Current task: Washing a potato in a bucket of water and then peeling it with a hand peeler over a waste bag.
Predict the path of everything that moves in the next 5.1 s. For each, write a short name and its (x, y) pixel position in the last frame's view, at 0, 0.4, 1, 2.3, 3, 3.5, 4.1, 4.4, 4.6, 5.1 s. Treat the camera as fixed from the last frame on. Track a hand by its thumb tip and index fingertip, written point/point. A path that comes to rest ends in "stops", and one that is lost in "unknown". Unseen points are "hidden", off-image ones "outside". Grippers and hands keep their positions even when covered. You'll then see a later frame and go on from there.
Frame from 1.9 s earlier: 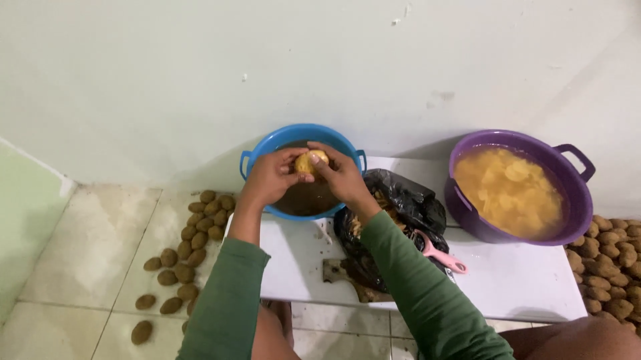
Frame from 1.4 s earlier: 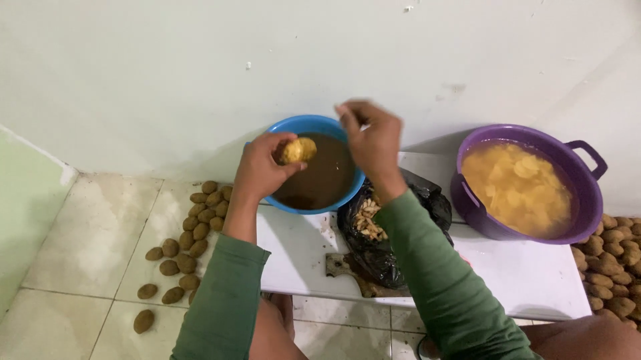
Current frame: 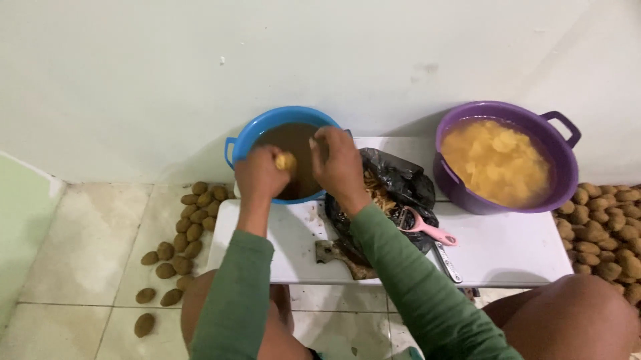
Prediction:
yellow potato: (283, 161) (276, 154) (273, 147) (319, 183) (381, 197) (393, 196) (380, 206) (374, 202) stops
pink hand peeler: (423, 227) (423, 227) (423, 227) (441, 211) (430, 195) (415, 206) (412, 204) (406, 211) stops
left hand: (292, 172)/(281, 155) (282, 161)/(271, 145) (283, 159)/(262, 143) (319, 172)/(318, 164) (378, 203)/(372, 176) (386, 203)/(386, 180) (365, 201)/(384, 191) (359, 194)/(378, 190) (361, 189)/(381, 186) (356, 186)/(374, 183)
right hand: (314, 146)/(317, 144) (310, 132)/(316, 132) (308, 155)/(312, 141) (448, 226)/(447, 218) (434, 214)/(428, 194) (422, 224)/(415, 201) (409, 227)/(406, 198) (402, 234)/(400, 205) stops

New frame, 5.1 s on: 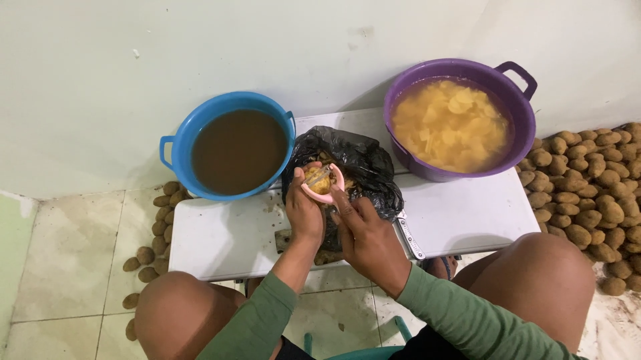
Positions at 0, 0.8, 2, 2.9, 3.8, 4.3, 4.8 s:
yellow potato: (317, 181) (315, 179) (305, 174) (276, 163) (320, 184) (316, 183) (305, 173)
pink hand peeler: (332, 195) (331, 197) (331, 202) (340, 192) (338, 180) (335, 183) (332, 190)
left hand: (295, 172)/(317, 165) (290, 170)/(314, 163) (281, 164)/(303, 155) (248, 151)/(269, 140) (298, 169)/(321, 161) (292, 170)/(312, 160) (282, 167)/(302, 157)
right hand: (339, 219)/(332, 188) (338, 221)/(331, 189) (338, 225)/(331, 194) (347, 209)/(342, 184) (346, 200)/(340, 173) (343, 205)/(337, 176) (339, 212)/(333, 181)

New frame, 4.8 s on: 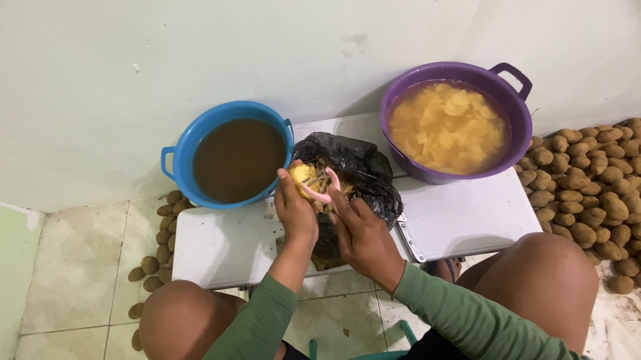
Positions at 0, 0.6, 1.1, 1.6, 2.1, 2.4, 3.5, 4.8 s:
yellow potato: (303, 179) (294, 177) (257, 164) (298, 178) (311, 184) (308, 182) (289, 175) (312, 186)
pink hand peeler: (330, 195) (325, 200) (328, 205) (335, 185) (333, 189) (331, 190) (349, 179) (332, 187)
left hand: (280, 174)/(300, 163) (270, 177)/(290, 164) (229, 160)/(250, 144) (275, 168)/(295, 156) (289, 173)/(310, 162) (286, 171)/(307, 159) (265, 164)/(283, 152) (290, 173)/(305, 164)
right hand: (338, 217)/(330, 186) (332, 223)/(326, 193) (335, 228)/(330, 201) (343, 205)/(338, 178) (342, 209)/(335, 180) (339, 211)/(332, 183) (360, 200)/(349, 181) (344, 208)/(335, 180)

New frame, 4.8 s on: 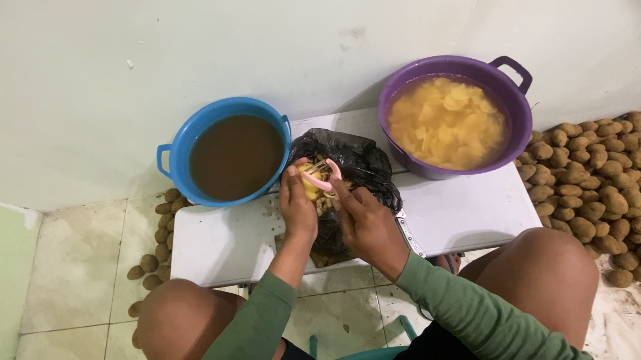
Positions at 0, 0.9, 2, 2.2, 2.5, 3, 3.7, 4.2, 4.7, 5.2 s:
yellow potato: (311, 183) (290, 174) (293, 176) (303, 181) (313, 186) (302, 177) (291, 176) (280, 170) (292, 173) (295, 175)
pink hand peeler: (330, 184) (322, 198) (339, 182) (335, 183) (333, 182) (330, 189) (325, 198) (333, 192) (344, 171) (340, 174)
left hand: (288, 171)/(303, 161) (267, 171)/(282, 159) (265, 167)/(282, 158) (280, 169)/(297, 160) (291, 170)/(310, 160) (278, 168)/(296, 158) (266, 173)/(285, 161) (254, 162)/(269, 152) (279, 165)/(284, 158) (274, 166)/(291, 157)
right hand: (342, 205)/(333, 177) (332, 220)/(324, 190) (348, 201)/(341, 178) (345, 201)/(337, 177) (342, 202)/(334, 179) (340, 210)/(330, 184) (332, 220)/(326, 193) (345, 211)/(336, 191) (362, 192)/(351, 172) (354, 192)/(349, 173)

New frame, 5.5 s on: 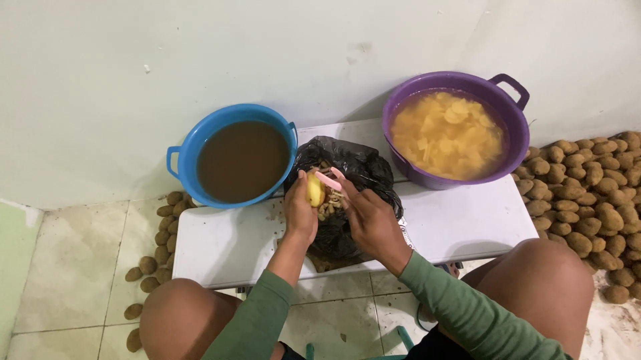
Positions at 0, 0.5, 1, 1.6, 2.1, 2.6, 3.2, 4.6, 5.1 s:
yellow potato: (314, 189) (327, 197) (321, 194) (318, 188) (317, 186) (313, 184) (317, 182) (297, 177) (294, 177)
pink hand peeler: (335, 185) (334, 192) (332, 193) (332, 193) (330, 194) (328, 196) (333, 193) (323, 201) (323, 203)
left hand: (299, 172)/(317, 170) (312, 180)/(325, 181) (306, 183)/(314, 174) (299, 173)/(325, 174) (293, 173)/(319, 174) (290, 170)/(313, 171) (293, 166)/(315, 168) (274, 170)/(299, 169) (275, 170)/(293, 167)
right hand: (344, 203)/(339, 179) (342, 213)/(335, 187) (342, 215)/(333, 188) (342, 216)/(334, 189) (339, 218)/(331, 189) (339, 220)/(331, 191) (342, 216)/(335, 187) (333, 225)/(326, 196) (332, 225)/(327, 196)

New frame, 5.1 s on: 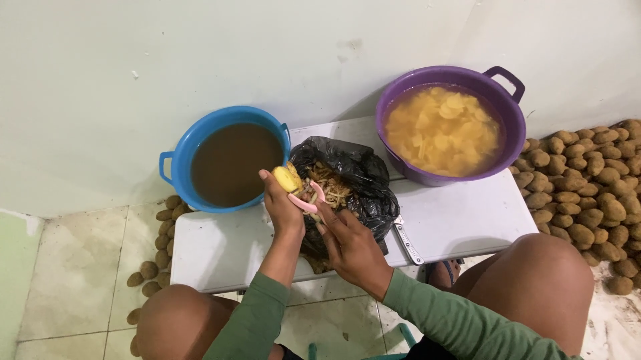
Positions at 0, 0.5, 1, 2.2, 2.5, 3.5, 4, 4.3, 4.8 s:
yellow potato: (286, 179) (266, 175) (292, 180) (289, 178) (266, 170) (311, 192) (301, 181) (312, 189) (284, 176)
pink hand peeler: (316, 205) (318, 206) (334, 188) (321, 201) (326, 203) (328, 190) (324, 196) (328, 188) (320, 203)
left hand: (266, 174)/(286, 169) (238, 169)/(268, 163) (268, 167)/(294, 168) (264, 169)/(290, 170) (239, 160)/(270, 160) (290, 170)/(318, 173) (279, 169)/(307, 168) (293, 168)/(318, 170) (258, 161)/(290, 162)
right hand: (325, 227)/(319, 198) (328, 230)/(323, 204) (343, 206)/(334, 186) (332, 223)/(320, 197) (332, 224)/(325, 203) (337, 209)/(330, 183) (334, 217)/(326, 191) (337, 208)/(329, 182) (329, 222)/(321, 196)

